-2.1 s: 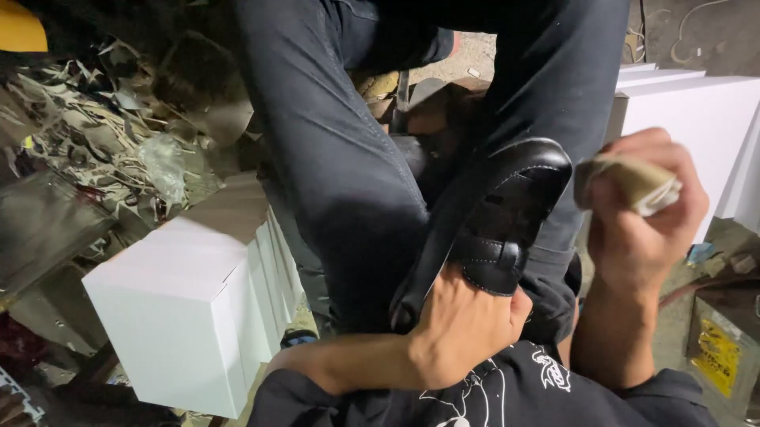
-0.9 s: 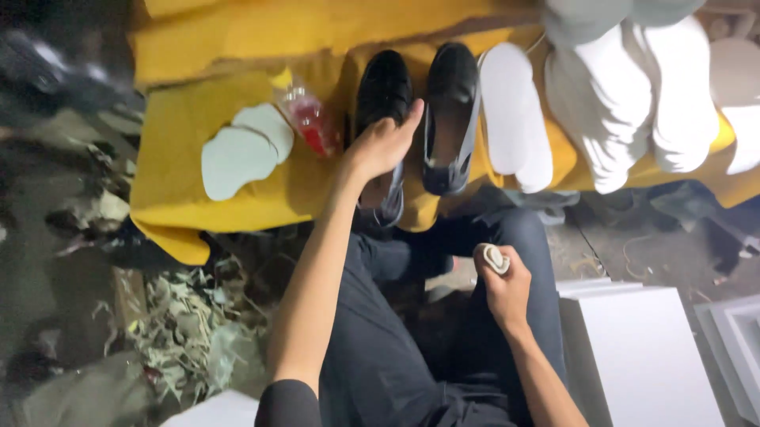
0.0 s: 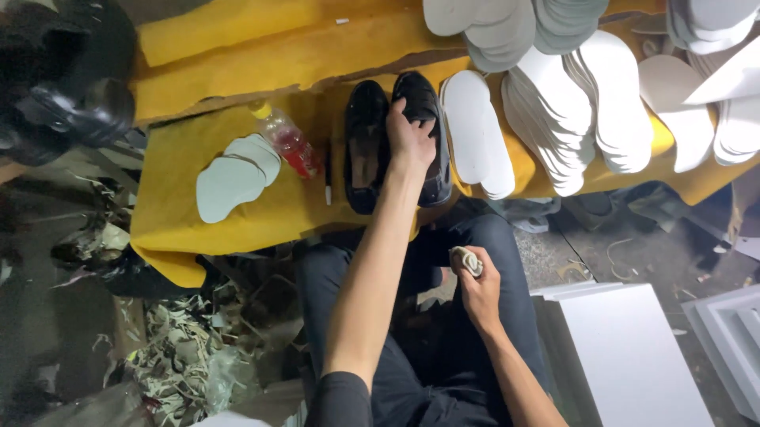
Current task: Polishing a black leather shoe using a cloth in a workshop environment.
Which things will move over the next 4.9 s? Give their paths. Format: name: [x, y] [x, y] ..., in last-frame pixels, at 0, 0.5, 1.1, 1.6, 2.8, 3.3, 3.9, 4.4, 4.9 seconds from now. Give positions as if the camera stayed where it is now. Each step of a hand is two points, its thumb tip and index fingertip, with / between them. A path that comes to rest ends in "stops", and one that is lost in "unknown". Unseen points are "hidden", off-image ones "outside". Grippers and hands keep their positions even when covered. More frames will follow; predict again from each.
black leather shoe: [420, 128] [493, 290] [508, 278] [507, 291] [493, 292] [488, 283] [493, 292] [484, 288] [482, 295]
rolled beige cloth: [468, 261] [580, 301] [484, 309] [498, 309] [491, 322] [486, 304] [492, 329] [507, 313] [537, 286]
left hand: [402, 95]/[406, 110] [436, 277]/[490, 288] [465, 296]/[495, 305] [487, 307]/[506, 315] [481, 305]/[492, 307] [477, 300]/[497, 298] [484, 323]/[488, 303] [466, 302]/[482, 295] [455, 306]/[489, 296]
right hand: [454, 258]/[457, 252] [574, 299]/[577, 288] [487, 310]/[481, 300] [502, 303]/[490, 294] [487, 315]/[480, 308] [480, 296]/[485, 298] [495, 322]/[499, 326] [489, 317]/[498, 312] [525, 275]/[535, 282]

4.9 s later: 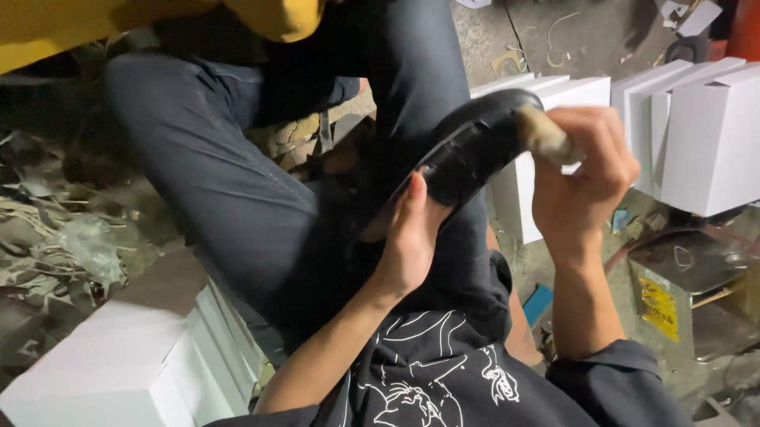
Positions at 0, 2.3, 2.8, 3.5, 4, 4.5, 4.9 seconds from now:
black leather shoe: [461, 160] [481, 130] [471, 112] [450, 129] [451, 121] [456, 121] [464, 113]
rolled beige cloth: [546, 135] [665, 51] [500, 124] [604, 134] [519, 130] [570, 92] [525, 143]
left hand: [414, 177]/[461, 151] [431, 135]/[485, 113] [397, 124]/[477, 93] [365, 120]/[442, 103] [390, 140]/[447, 98] [487, 139]/[464, 96] [494, 125]/[468, 91]
right hand: [530, 118]/[541, 128] [622, 51]/[638, 40] [534, 126]/[522, 110] [576, 126]/[579, 124] [506, 128]/[497, 132] [552, 86]/[564, 73] [508, 145]/[510, 135]

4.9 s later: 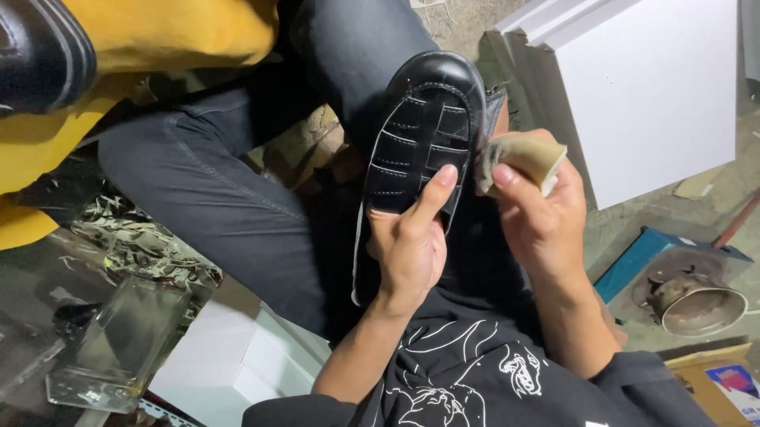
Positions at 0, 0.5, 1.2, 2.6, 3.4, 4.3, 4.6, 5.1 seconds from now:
rolled beige cloth: [522, 161] [486, 196] [478, 186] [541, 151] [505, 173] [493, 178] [492, 176] [500, 164]
left hand: [458, 165]/[422, 125] [454, 165]/[430, 140] [445, 159]/[424, 133] [450, 161]/[433, 140] [451, 167]/[442, 148] [444, 163]/[437, 149] [443, 162]/[435, 146] [442, 162]/[427, 145]
right hand: [498, 169]/[503, 150] [451, 171]/[487, 177] [458, 155]/[481, 168] [504, 153]/[507, 145] [471, 160]/[500, 180] [460, 152]/[490, 184] [460, 153]/[494, 182] [461, 149]/[489, 174]

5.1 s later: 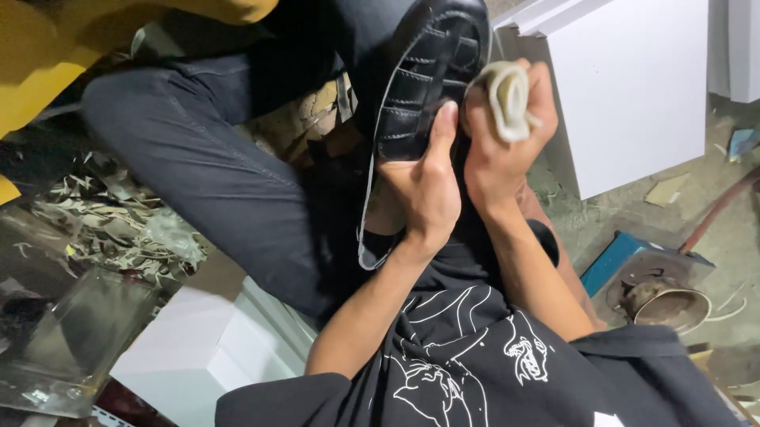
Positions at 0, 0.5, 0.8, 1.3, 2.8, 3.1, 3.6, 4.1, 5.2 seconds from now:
black leather shoe: [422, 97] [419, 98] [424, 103] [426, 102] [427, 105] [423, 109] [421, 113] [422, 117] [418, 109]
rolled beige cloth: [506, 101] [481, 132] [545, 100] [489, 126] [493, 117] [490, 118] [504, 125] [507, 112] [479, 135]
left hand: [448, 102]/[432, 87] [445, 103]/[430, 87] [457, 108]/[424, 85] [449, 107]/[444, 98] [447, 112]/[437, 99] [448, 111]/[438, 100] [447, 119]/[432, 100] [448, 123]/[435, 104] [444, 113]/[437, 103]
right hand: [468, 87]/[495, 112] [457, 100]/[486, 118] [510, 92]/[527, 107] [464, 104]/[489, 127] [463, 114]/[495, 135] [461, 103]/[501, 134] [479, 110]/[497, 136] [470, 111]/[497, 124] [459, 114]/[491, 146]

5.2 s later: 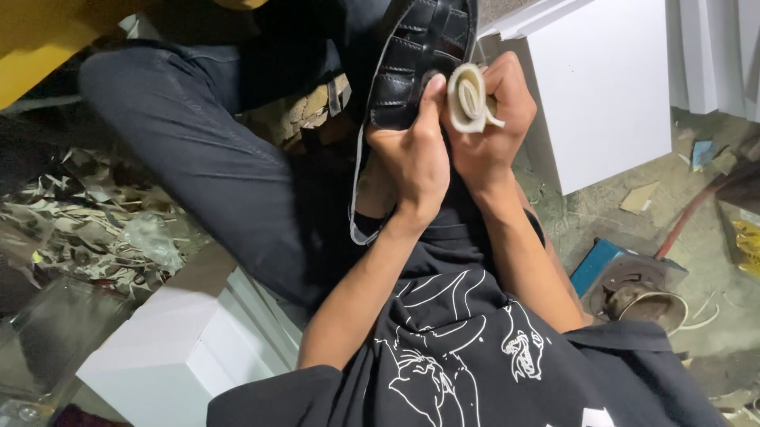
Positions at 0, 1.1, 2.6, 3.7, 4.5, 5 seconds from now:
black leather shoe: [411, 74] [409, 76] [423, 61] [412, 64] [421, 65] [422, 62]
rolled beige cloth: [469, 97] [510, 75] [533, 63] [501, 49] [546, 43] [486, 72]
left hand: [436, 77]/[429, 69] [441, 73]/[423, 58] [452, 62]/[439, 50] [445, 57]/[430, 46] [453, 63]/[435, 47] [446, 61]/[441, 52]
right hand: [450, 76]/[480, 108] [469, 75]/[482, 78] [495, 52]/[505, 55] [480, 36]/[488, 41] [511, 33]/[513, 53] [461, 54]/[486, 81]

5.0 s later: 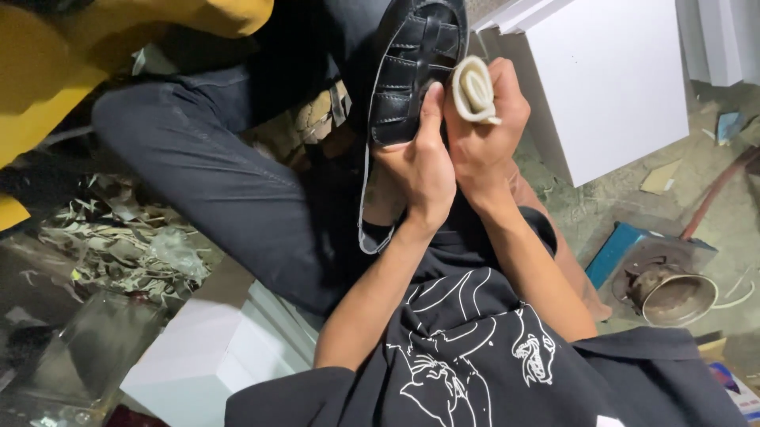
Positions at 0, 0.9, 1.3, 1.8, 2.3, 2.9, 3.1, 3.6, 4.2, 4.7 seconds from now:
rolled beige cloth: [475, 90] [484, 90] [511, 71] [471, 76] [470, 83] [500, 83] [478, 77] [488, 88] [479, 84] [508, 30]
left hand: [434, 83]/[429, 74] [437, 83]/[431, 76] [433, 83]/[417, 67] [430, 82]/[420, 71] [429, 83]/[422, 75] [434, 87]/[415, 70] [432, 80]/[426, 71] [433, 81]/[418, 68] [434, 79]/[417, 63] [450, 83]/[433, 62]
right hand: [449, 74]/[476, 99] [451, 80]/[466, 93] [472, 69]/[482, 82] [451, 63]/[469, 85] [446, 74]/[472, 102] [463, 86]/[484, 93] [449, 69]/[478, 98] [452, 83]/[473, 93] [450, 69]/[472, 81] [485, 40]/[496, 52]

